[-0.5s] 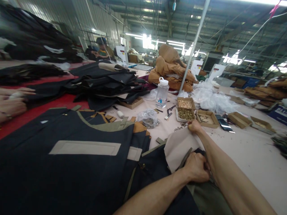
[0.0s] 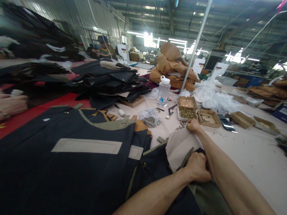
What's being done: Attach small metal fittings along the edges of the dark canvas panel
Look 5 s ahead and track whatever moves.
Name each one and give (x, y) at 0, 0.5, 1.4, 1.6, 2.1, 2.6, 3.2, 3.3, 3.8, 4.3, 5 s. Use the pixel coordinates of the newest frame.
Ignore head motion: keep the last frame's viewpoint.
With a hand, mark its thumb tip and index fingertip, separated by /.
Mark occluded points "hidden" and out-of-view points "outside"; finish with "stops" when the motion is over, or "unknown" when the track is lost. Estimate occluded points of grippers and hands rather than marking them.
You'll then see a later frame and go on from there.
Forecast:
navy and olive canvas panel with beige flap: (181, 177) (184, 175) (188, 182) stops
small metal ring fitting: hidden (203, 129) (216, 166) (217, 166) (216, 165) (211, 162) (217, 169) (219, 169) (218, 175) hidden hidden
left hand: (210, 176)/(207, 172) (214, 167)/(212, 165) (223, 163)/(215, 165) (221, 166)/(215, 166) (222, 173)/(219, 164) (219, 158)/(213, 157) (220, 167)/(215, 165) (222, 170)/(216, 167) (219, 175)/(218, 176) (216, 174)/(216, 177) (223, 180)/(221, 180)
right hand: (189, 127)/(187, 126) (204, 132)/(203, 132) (218, 169)/(215, 167) (221, 167)/(218, 167) (220, 166)/(217, 168) (214, 175)/(211, 168) (221, 175)/(218, 172) (221, 176)/(219, 173) (223, 179)/(221, 176) (231, 189)/(229, 184) (233, 191)/(230, 186)

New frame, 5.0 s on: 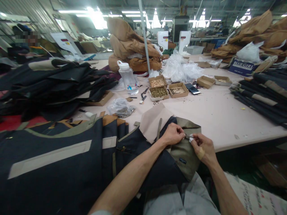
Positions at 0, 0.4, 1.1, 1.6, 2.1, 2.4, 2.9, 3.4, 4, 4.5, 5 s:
left hand: (185, 136)/(185, 136) (184, 136)/(183, 137) (183, 136)/(183, 136) (182, 136)/(182, 138) (184, 137)/(184, 137) (185, 137)/(184, 137) (186, 138)/(185, 137) (185, 138)/(185, 138) (183, 138)/(185, 137) (181, 133)/(180, 130) (178, 129)/(174, 128)
right hand: (192, 140)/(191, 138) (189, 139)/(188, 138) (189, 139)/(188, 142) (188, 138)/(187, 140) (188, 138)/(187, 135) (188, 138)/(186, 135) (186, 136)/(187, 136) (188, 137)/(189, 139) (188, 137)/(190, 139) (183, 133)/(183, 131) (181, 134)/(180, 132)

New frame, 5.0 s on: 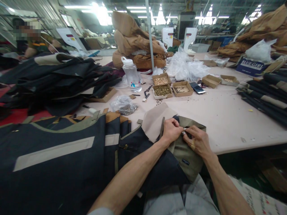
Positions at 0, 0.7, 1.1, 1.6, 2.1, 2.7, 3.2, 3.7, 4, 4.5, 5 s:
navy and olive canvas panel with beige flap: (164, 149) (163, 150) (163, 150) (161, 150) (161, 146) (159, 145) (159, 146) (162, 149) (162, 150) stops
small metal ring fitting: hidden hidden hidden hidden hidden hidden hidden (161, 101) (181, 118) (181, 133) (180, 133)
left hand: (181, 128)/(178, 127) (180, 131)/(181, 130) (180, 132)/(181, 130) (177, 132)/(180, 130) (174, 134)/(175, 132) (174, 138)/(175, 134) (174, 137)/(176, 134) (175, 134)/(177, 132) (176, 133)/(178, 131) (176, 131)/(177, 130) (177, 131)/(177, 129)
right hand: (185, 134)/(184, 131) (185, 134)/(184, 133) (185, 135)/(184, 133) (184, 134)/(183, 133) (182, 113)/(180, 112) (162, 103)/(161, 105) (161, 104)/(161, 105) (163, 101)/(164, 103) (182, 118)/(184, 118) (183, 135)/(184, 135) (184, 133)/(184, 134)

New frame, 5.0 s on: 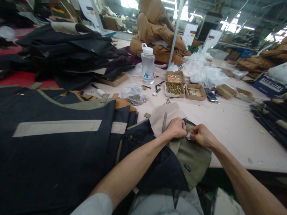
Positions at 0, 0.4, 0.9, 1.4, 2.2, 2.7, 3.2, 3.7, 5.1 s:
navy and olive canvas panel with beige flap: (166, 150) (166, 149) (164, 150) (167, 147) (187, 143) (200, 119) (194, 137) (184, 135) (176, 132)
left hand: (184, 134)/(185, 132) (184, 131)/(184, 130) (185, 130)/(185, 128) (193, 131)/(187, 126) (187, 105)/(186, 100) (229, 94)/(226, 90) (203, 114)/(204, 106) (189, 130)/(194, 119) (186, 155)/(187, 146)
right hand: (191, 137)/(190, 138) (190, 137)/(191, 137) (187, 136)/(190, 134) (208, 141)/(208, 136) (238, 109)/(231, 101) (230, 136)/(220, 133) (203, 160)/(199, 144) (194, 159)/(192, 139) (196, 135)/(191, 124)

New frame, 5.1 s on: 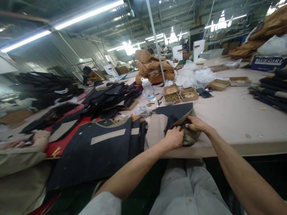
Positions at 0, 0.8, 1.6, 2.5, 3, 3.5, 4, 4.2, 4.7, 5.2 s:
navy and olive canvas panel with beige flap: (173, 127) (174, 125) (170, 130) (171, 129) (171, 129) (171, 129) (170, 133) (171, 134) (173, 134) (170, 133)
left hand: (181, 140)/(183, 135) (174, 143)/(173, 137) (170, 155)/(179, 145) (181, 136)/(181, 137) (182, 136)/(181, 134) (183, 139)/(183, 139) (181, 143)/(181, 142) (181, 144)/(181, 142) (187, 146)/(182, 143) (180, 144)/(180, 141)
right hand: (189, 125)/(184, 119) (192, 147)/(190, 137) (194, 142)/(185, 136) (189, 137)/(187, 137) (189, 137)/(189, 138) (189, 137)/(188, 137) (186, 116)/(186, 114) (178, 107)/(176, 103) (175, 113)/(172, 111) (175, 112)/(173, 111)

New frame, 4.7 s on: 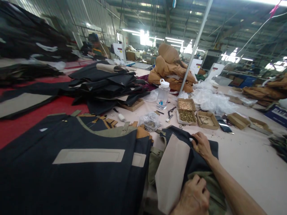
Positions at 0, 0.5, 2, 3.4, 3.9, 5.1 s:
navy and olive canvas panel with beige flap: (188, 171) (188, 171) (189, 165) (188, 172) (191, 169) (190, 168)
left hand: (211, 204)/(204, 195) (207, 202)/(208, 197) (206, 193)/(214, 190) (204, 201)/(206, 200) (206, 196)/(211, 199) (208, 196)/(214, 199)
right hand: (194, 140)/(192, 136) (196, 139)/(193, 137) (197, 140)/(194, 136) (187, 131)/(188, 132) (190, 131)/(190, 132) (219, 192)/(218, 194)

